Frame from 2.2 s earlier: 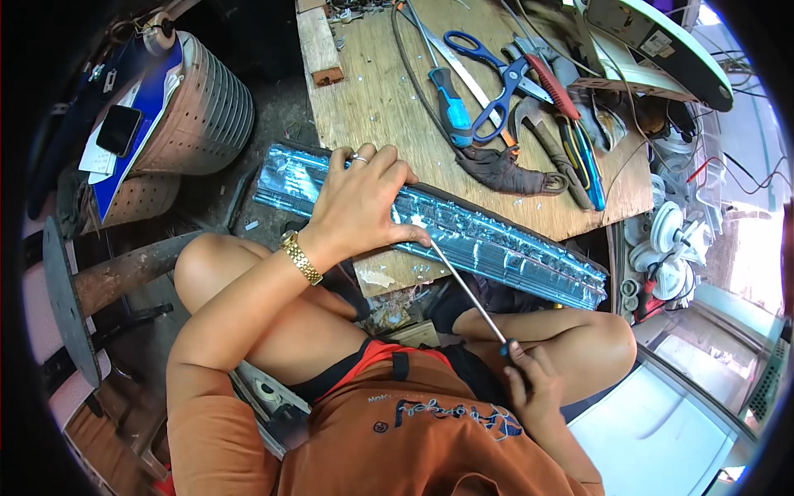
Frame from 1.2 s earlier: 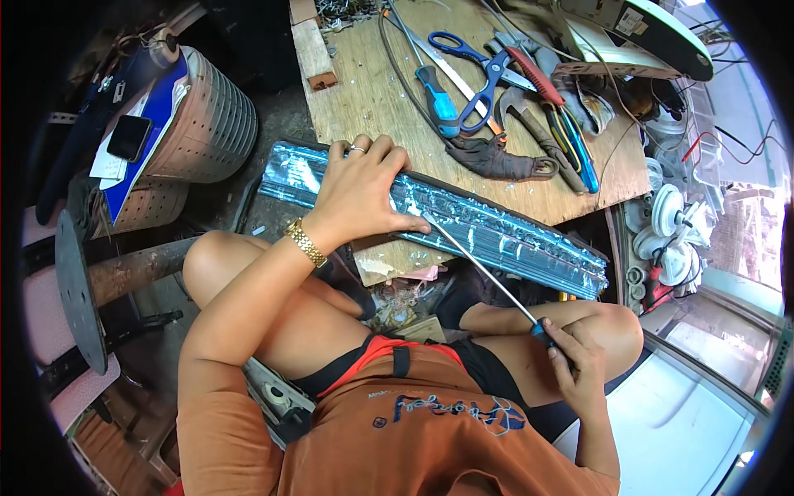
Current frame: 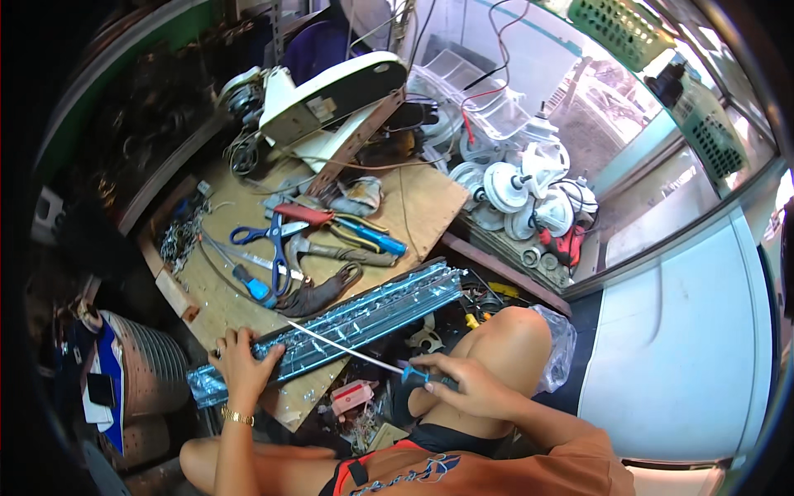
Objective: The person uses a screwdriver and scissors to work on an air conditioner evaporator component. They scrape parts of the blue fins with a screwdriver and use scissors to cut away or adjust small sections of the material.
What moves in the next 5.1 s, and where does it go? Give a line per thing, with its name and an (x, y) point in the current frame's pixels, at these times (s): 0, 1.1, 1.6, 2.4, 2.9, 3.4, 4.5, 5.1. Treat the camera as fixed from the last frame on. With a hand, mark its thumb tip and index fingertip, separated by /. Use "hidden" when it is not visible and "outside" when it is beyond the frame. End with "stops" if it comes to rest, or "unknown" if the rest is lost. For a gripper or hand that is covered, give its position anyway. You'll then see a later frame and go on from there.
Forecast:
long blue finned evaporator panel: (333, 332) (312, 341) (303, 347) (295, 351) (293, 350) (296, 350) (299, 355) (313, 353)
long flat screwdriver with blue and black handle: (378, 362) (291, 373) (291, 369) (325, 373) (327, 369) (336, 386) (304, 377) (308, 389)
left hand: (280, 352)/(255, 343) (250, 375)/(220, 348) (252, 379)/(223, 352) (276, 363)/(247, 340) (285, 367)/(249, 346) (286, 368)/(248, 345) (290, 371)/(253, 345) (287, 370)/(255, 344)
right hand: (431, 387)/(417, 358) (402, 357)/(365, 346) (398, 369)/(371, 357) (425, 382)/(394, 366) (423, 384)/(391, 367) (415, 409)/(390, 392) (407, 385)/(372, 372) (366, 406)/(356, 384)

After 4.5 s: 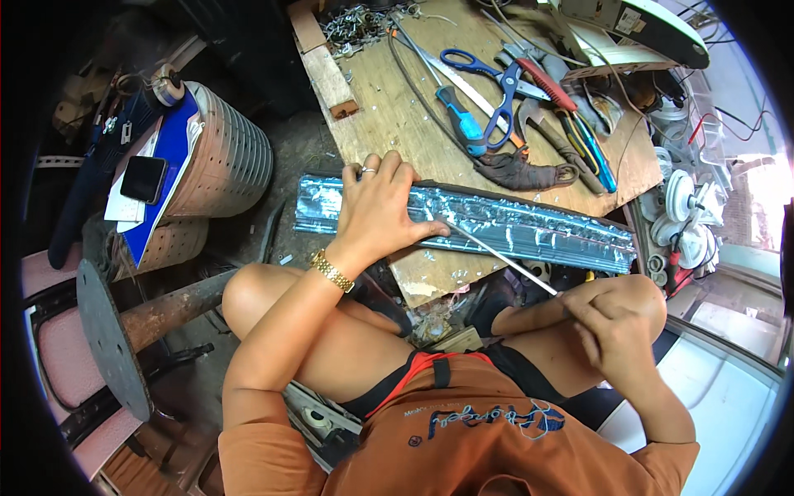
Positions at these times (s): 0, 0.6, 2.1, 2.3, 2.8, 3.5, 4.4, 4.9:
long blue finned evaporator panel: (469, 223) (485, 229) (475, 229) (486, 227) (473, 228) stops
long flat screwdriver with blue and black handle: (531, 275) (502, 273) (490, 123) stops
blue-handled scissors: (506, 82) (506, 82) (489, 66) (525, 34) (530, 240) (514, 247) (563, 234) (537, 229)
left hand: (446, 235)/(411, 183) (441, 232)/(416, 182) (422, 208)/(413, 170) (443, 231)/(428, 179) (432, 244)/(420, 188) (439, 252)/(417, 191) (448, 233)/(417, 187) (452, 243)/(419, 184)
right hand: (579, 327)/(564, 296) (520, 322)/(513, 288) (501, 83)/(514, 61) (529, 59)/(542, 44) (547, 242)/(525, 221) (524, 258)/(501, 239) (550, 241)/(574, 194) (530, 240)/(526, 196)

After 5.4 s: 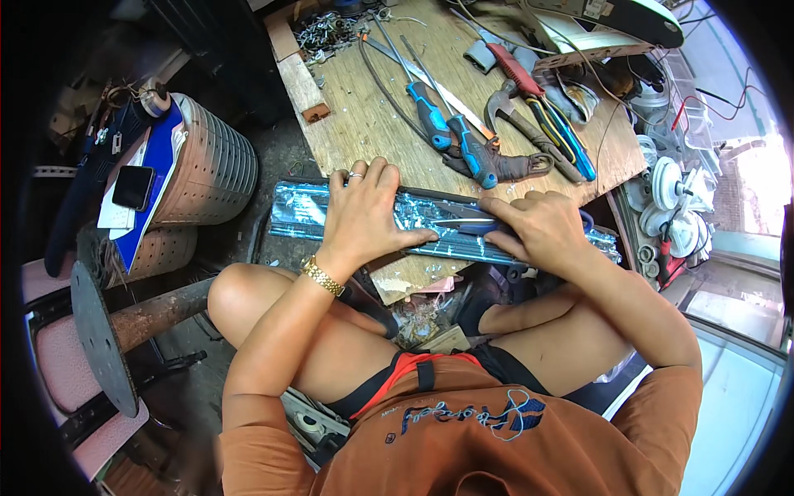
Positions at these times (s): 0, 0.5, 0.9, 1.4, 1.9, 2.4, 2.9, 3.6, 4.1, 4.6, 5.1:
long blue finned evaporator panel: (443, 226) (447, 224) (442, 224) (436, 222) (424, 220) (427, 220) (416, 218) (434, 224) (432, 219) (426, 218) (447, 216)
blue-handled scissors: (499, 226) (497, 231) (493, 201) (554, 221) (542, 230) (550, 233) (553, 208) (574, 196) (548, 208) (543, 201) (507, 102)
left hand: (429, 238)/(391, 180) (399, 208)/(389, 187) (400, 232)/(378, 183) (407, 234)/(380, 181) (412, 225)/(378, 184) (416, 227)/(377, 183) (420, 229)/(382, 188) (405, 235)/(383, 182) (356, 189)/(338, 170) (345, 183)/(337, 163) (322, 170)/(308, 156)
right hand: (493, 240)/(489, 206) (496, 247)/(487, 213) (486, 224)/(492, 198) (456, 219)/(460, 206) (447, 231)/(443, 220) (454, 227)/(454, 215) (452, 216)/(450, 210) (464, 204)/(472, 184) (442, 209)/(449, 191) (432, 209)/(448, 191) (498, 104)/(497, 83)

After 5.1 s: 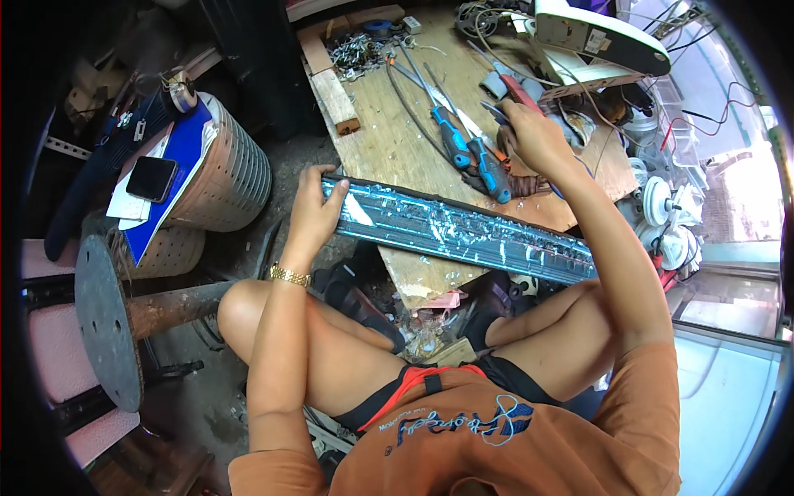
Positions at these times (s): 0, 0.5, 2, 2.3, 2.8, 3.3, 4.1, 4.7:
long blue finned evaporator panel: (459, 232) (477, 229) (456, 214) (446, 215) (447, 220) (457, 222) stops
blue-handled scissors: (511, 129) (527, 124) stops
small flat metal blade: hidden (539, 53) (403, 157) (379, 168) hidden hidden hidden hidden
left hand: (344, 183)/(330, 170) (364, 172)/(341, 156) (350, 157)/(346, 160) (348, 156)/(346, 158) stops
right hand: (506, 130)/(505, 111) (549, 62)/(547, 61) (407, 158)/(413, 158) (380, 172)/(387, 161) (385, 172)/(382, 164) (393, 177)/(395, 175) (449, 197)/(449, 192) (393, 174)/(399, 168)

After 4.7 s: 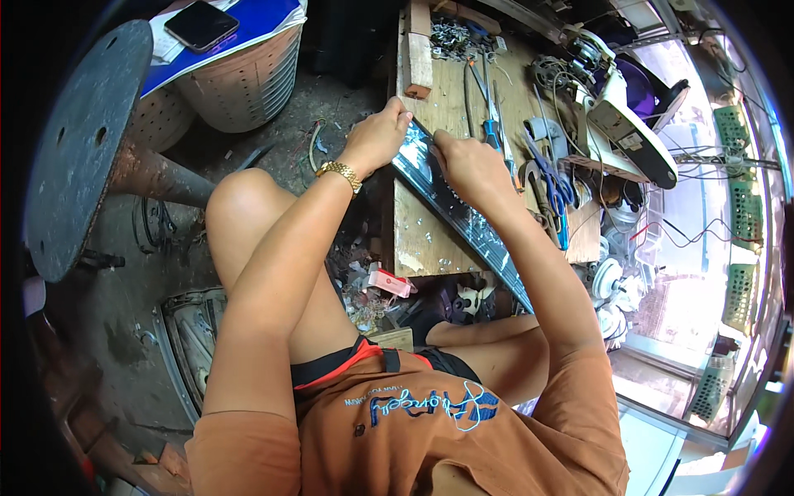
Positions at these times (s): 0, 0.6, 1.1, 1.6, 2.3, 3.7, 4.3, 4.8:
long blue finned evaporator panel: (465, 217) (464, 217) (459, 219) (456, 210) (466, 209) (444, 212) (456, 216) (471, 216)
left hand: (408, 115)/(400, 116) (410, 114)/(400, 116) (407, 115)/(400, 116) (407, 113)/(398, 114) (401, 118)/(406, 129) (395, 135)/(385, 141) stops
right hand: (441, 152)/(446, 150) (433, 154)/(434, 152) (446, 170)/(445, 168) (472, 203)/(473, 201) (453, 155)/(462, 157) (413, 138)/(417, 137) (441, 166)/(442, 164) (455, 178)/(463, 180)

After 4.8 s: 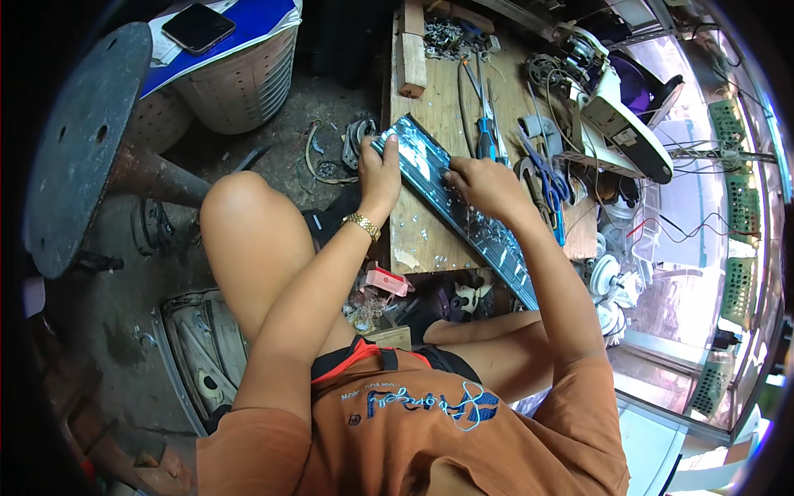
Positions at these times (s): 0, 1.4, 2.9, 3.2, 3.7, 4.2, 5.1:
long flat screwdriver with blue and black handle: (500, 146) (500, 146) (541, 165) (535, 224) (531, 200) (519, 212) (502, 217)
left hand: (394, 135)/(382, 140) (391, 135)/(379, 142) (402, 143)/(380, 120) (405, 157)/(374, 126) (407, 164)/(376, 133) (403, 158)/(372, 132) (401, 149)/(375, 129)
right hand: (449, 176)/(457, 178) (459, 182)/(458, 177) (529, 198)/(539, 173) (525, 266)/(517, 230) (533, 260)/(522, 224) (508, 259)/(505, 233) (487, 266)/(486, 242)

